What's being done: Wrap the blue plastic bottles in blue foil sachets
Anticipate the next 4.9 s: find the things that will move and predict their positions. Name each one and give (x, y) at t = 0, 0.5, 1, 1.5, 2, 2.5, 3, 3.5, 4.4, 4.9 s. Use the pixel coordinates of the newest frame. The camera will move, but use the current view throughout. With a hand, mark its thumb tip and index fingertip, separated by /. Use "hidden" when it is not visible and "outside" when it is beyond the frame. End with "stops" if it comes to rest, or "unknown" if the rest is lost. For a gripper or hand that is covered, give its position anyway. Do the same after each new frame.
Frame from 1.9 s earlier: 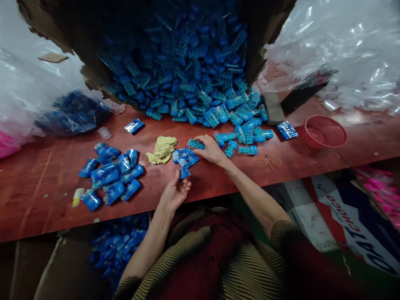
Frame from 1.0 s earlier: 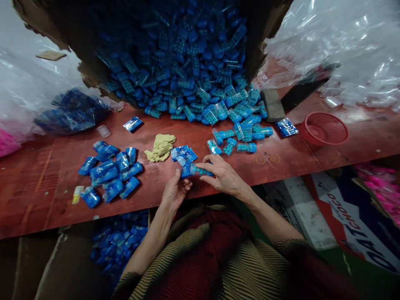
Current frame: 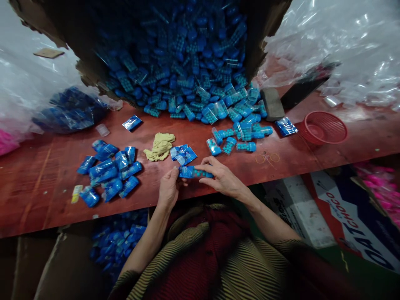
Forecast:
blue plastic bottle: (199, 172) (193, 176) (191, 175) (190, 174) (191, 173) (190, 172) (188, 174) (188, 174) (193, 177) (195, 178)
left hand: (180, 167)/(183, 174) (184, 168)/(183, 168) (189, 171)/(191, 169) (192, 175)/(196, 172) (194, 172)/(195, 172) (192, 171)/(193, 170) (191, 172)/(191, 171) (186, 169)/(185, 169) (193, 172)/(193, 171) (196, 174)/(194, 175)
right hand: (200, 179)/(191, 169) (198, 177)/(189, 170) (191, 187)/(190, 160) (196, 182)/(186, 166) (197, 174)/(189, 165) (197, 174)/(190, 166) (196, 173)/(192, 167) (193, 179)/(192, 166) (199, 187)/(189, 160) (202, 189)/(190, 161)

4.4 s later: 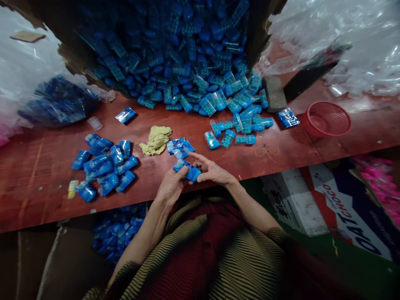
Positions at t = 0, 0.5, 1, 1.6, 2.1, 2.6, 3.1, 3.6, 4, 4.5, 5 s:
blue plastic bottle: (189, 172) (192, 173) (191, 174) (191, 171) (192, 170) (190, 168) (185, 169) (185, 164) stops
left hand: (190, 166)/(189, 165) (192, 169)/(191, 170) (193, 173)/(192, 172) (194, 171)/(194, 169) (196, 169)/(197, 168) (193, 169)/(192, 169) (187, 169)/(187, 169) (186, 167)/(185, 164) (184, 166)/(184, 164) (183, 166)/(182, 166) (170, 165)/(179, 166)
right hand: (195, 181)/(186, 154) (199, 183)/(186, 155) (200, 182)/(187, 155) (199, 177)/(188, 153) (198, 176)/(189, 153) (194, 169)/(191, 165) (190, 178)/(189, 155) (185, 174)/(185, 161) (185, 172)/(185, 160) (182, 176)/(183, 164) (192, 171)/(183, 167)

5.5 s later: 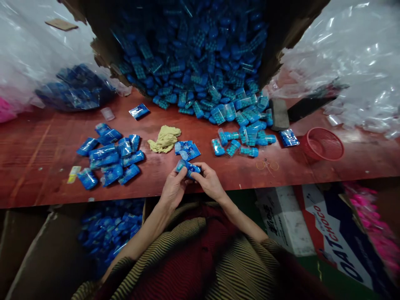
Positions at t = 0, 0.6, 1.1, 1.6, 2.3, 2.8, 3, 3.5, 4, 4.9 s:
blue plastic bottle: (189, 168) (181, 170) (178, 172) (111, 168) stops
blue foil sachet: (189, 168) (181, 170) (178, 172) (111, 168) stops
blue foil sachet: hidden hidden hidden hidden hidden (187, 154) (186, 154) (183, 163) (185, 164) (183, 167)
left hand: (188, 167)/(188, 167) (182, 167)/(182, 168) (177, 169)/(176, 171) (146, 148)/(131, 136) (165, 143)/(163, 136) (182, 148)/(186, 142) (178, 145)/(179, 139) (185, 165)/(182, 165) (185, 164)/(184, 167) (181, 162)/(179, 170)
right hand: (191, 174)/(190, 167) (187, 169)/(182, 166) (184, 169)/(184, 175) (164, 146)/(166, 128) (192, 159)/(191, 150) (189, 162)/(189, 155) (190, 162)/(190, 157) (185, 168)/(187, 154) (186, 166)/(188, 169) (211, 151)/(212, 145)

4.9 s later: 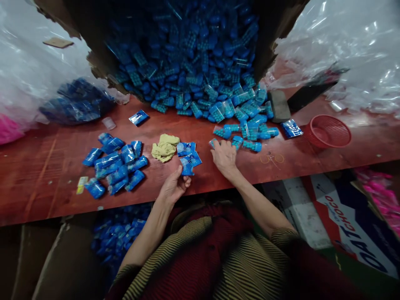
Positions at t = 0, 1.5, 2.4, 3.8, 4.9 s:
blue plastic bottle: (216, 146) (203, 172) (201, 171) (199, 173) (199, 170)
blue foil sachet: (187, 168) (190, 170) (191, 170) (194, 168) (195, 168)
left hand: (184, 163)/(183, 171) (185, 163)/(187, 172) (184, 163)/(187, 171) (197, 172)/(199, 165) (201, 172)/(204, 166)
right hand: (213, 150)/(214, 143) (205, 180)/(198, 170) (205, 178)/(197, 169) (203, 188)/(194, 159) (205, 177)/(195, 158)

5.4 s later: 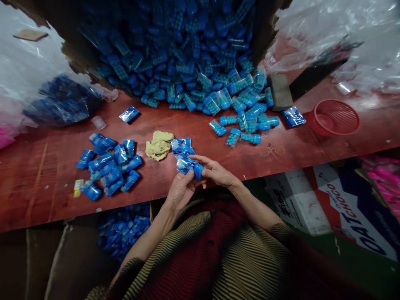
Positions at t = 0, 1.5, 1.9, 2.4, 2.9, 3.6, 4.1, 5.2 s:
left hand: (195, 170)/(197, 166) (197, 173)/(200, 169) (195, 171)/(200, 166) (192, 169)/(194, 166) (191, 167)/(195, 164) (196, 169)/(199, 168) (203, 174)/(204, 170) (148, 154)/(144, 144)
right hand: (200, 172)/(189, 157) (196, 183)/(190, 161) (195, 183)/(189, 160) (196, 179)/(192, 165) (195, 177)/(196, 159) (195, 179)/(197, 158) (200, 183)/(199, 163) (169, 152)/(169, 133)

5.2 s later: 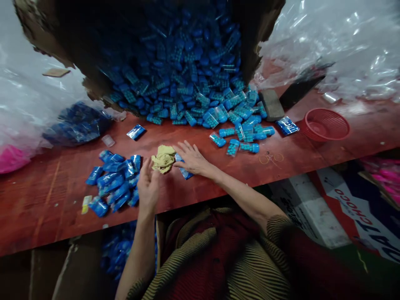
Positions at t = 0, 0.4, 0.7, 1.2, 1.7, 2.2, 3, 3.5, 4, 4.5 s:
left hand: (156, 167)/(152, 158) (174, 160)/(163, 151) (157, 152)/(153, 147) (176, 162)/(167, 150) (190, 172)/(185, 160) (179, 184)/(175, 178) (192, 177)/(190, 179) (193, 171)/(192, 170) (189, 174)/(189, 177) (192, 175)/(192, 174)
right hand: (175, 165)/(174, 147) (187, 181)/(186, 163) (161, 157)/(159, 146) (192, 176)/(189, 163) (197, 172)/(194, 172) (194, 171)/(194, 171) (193, 176)/(194, 180) (194, 171)/(197, 178) (198, 169)/(200, 176) (195, 172)/(198, 180)

